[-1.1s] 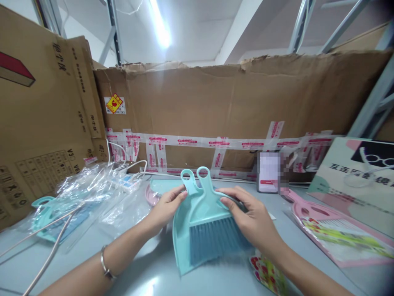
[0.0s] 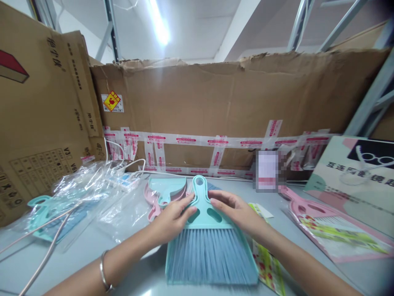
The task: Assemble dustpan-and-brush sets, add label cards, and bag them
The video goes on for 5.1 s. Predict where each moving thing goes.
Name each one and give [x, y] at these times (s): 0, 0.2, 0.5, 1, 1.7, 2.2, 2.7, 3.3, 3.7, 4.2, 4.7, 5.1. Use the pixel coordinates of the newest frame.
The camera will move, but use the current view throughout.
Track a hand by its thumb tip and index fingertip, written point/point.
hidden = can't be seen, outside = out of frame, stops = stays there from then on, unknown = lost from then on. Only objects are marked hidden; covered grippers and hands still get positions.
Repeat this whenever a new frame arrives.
teal dustpan: [208, 240] [207, 246] [209, 248] [208, 250] [208, 252] [208, 252] [208, 252] [202, 238] [198, 227] [196, 209] [198, 205] [205, 206]
teal brush with blue bristles: [207, 230] [208, 236] [209, 237] [208, 239] [208, 241] [208, 241] [208, 242] [201, 230] [197, 220] [194, 200] [195, 195] [201, 197]
yellow-green label card: [260, 217] [260, 217] [260, 217] [260, 217] [260, 217] [260, 217] [260, 217] [260, 217] [257, 199] [202, 220] [206, 209] [210, 210]
left hand: [195, 209]/[201, 192] [197, 213]/[205, 200] [196, 214]/[205, 203] [196, 214]/[205, 209] [194, 216]/[200, 210] [199, 212]/[200, 222] [200, 213]/[199, 226] [195, 204]/[193, 217] [188, 193]/[191, 203] [182, 186]/[186, 189] [197, 203]/[190, 190] [201, 204]/[194, 190]
right hand: [209, 200]/[205, 194] [210, 201]/[200, 199] [209, 200]/[202, 202] [209, 202]/[203, 206] [205, 206]/[208, 213] [210, 200]/[205, 209] [207, 206]/[202, 211] [259, 218]/[255, 200] [252, 190]/[259, 192] [208, 206]/[217, 209] [222, 196]/[237, 192] [213, 207]/[208, 200]

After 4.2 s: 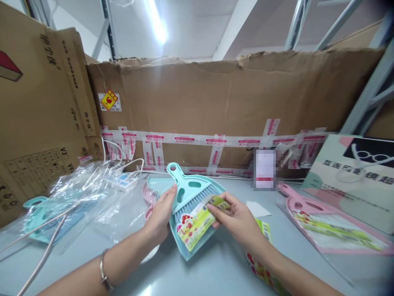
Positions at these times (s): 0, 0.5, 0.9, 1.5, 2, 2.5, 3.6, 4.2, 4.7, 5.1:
teal dustpan: [195, 209] [197, 204] [204, 206] [224, 190] [225, 189] [228, 192] [209, 223] [246, 206] [215, 223] [215, 206]
teal brush with blue bristles: [193, 200] [194, 194] [200, 196] [219, 184] [220, 183] [223, 184] [201, 213] [238, 201] [210, 215] [211, 198]
yellow-green label card: [201, 220] [204, 209] [209, 210] [229, 197] [231, 194] [237, 196] [214, 222] [260, 205] [229, 222] [228, 205]
clear plastic bag: [121, 215] [121, 215] [121, 215] [121, 215] [131, 221] [135, 211] [171, 179] [163, 193] [173, 215] [169, 182]
left hand: [181, 185]/[185, 189] [196, 203]/[189, 190] [200, 204]/[193, 189] [168, 190]/[167, 187] [147, 195]/[143, 199] [152, 198]/[155, 197] [177, 195]/[182, 198] [150, 175]/[148, 183] [167, 183]/[164, 191] [141, 167]/[146, 169]
right hand: [207, 205]/[216, 208] [221, 195]/[236, 191] [212, 206]/[207, 199] [228, 194]/[226, 187] [228, 193]/[229, 188] [236, 191]/[231, 183] [215, 212]/[208, 208] [252, 197]/[244, 194] [225, 213]/[217, 210] [224, 201]/[217, 197]

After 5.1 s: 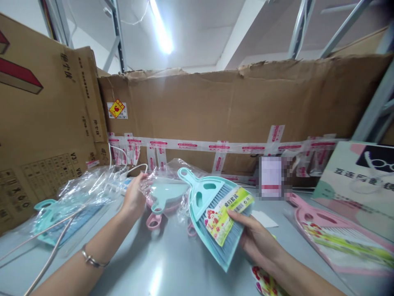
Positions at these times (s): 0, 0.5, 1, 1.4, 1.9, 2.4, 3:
teal dustpan: [217, 214] [217, 210] [211, 217] [205, 214] [201, 213] [204, 204] [211, 191]
teal brush with blue bristles: [213, 206] [212, 201] [207, 206] [203, 204] [200, 204] [203, 196] [209, 184]
yellow-green label card: [228, 214] [222, 212] [211, 217] [206, 216] [202, 211] [204, 200] [210, 190]
clear plastic bag: [169, 189] [178, 188] [182, 191] [195, 192] [201, 210] [203, 212] [211, 210]
left hand: [144, 173]/[149, 174] [202, 218]/[192, 188] [190, 216]/[191, 192] [193, 212]/[192, 202] [190, 203]/[187, 203] [193, 205]/[191, 205] [192, 244]/[197, 196]
right hand: [226, 210]/[220, 204] [222, 209]/[219, 201] [237, 198]/[226, 198] [226, 207]/[223, 203] [221, 212]/[220, 212] [223, 213]/[220, 209] [230, 204]/[233, 205]

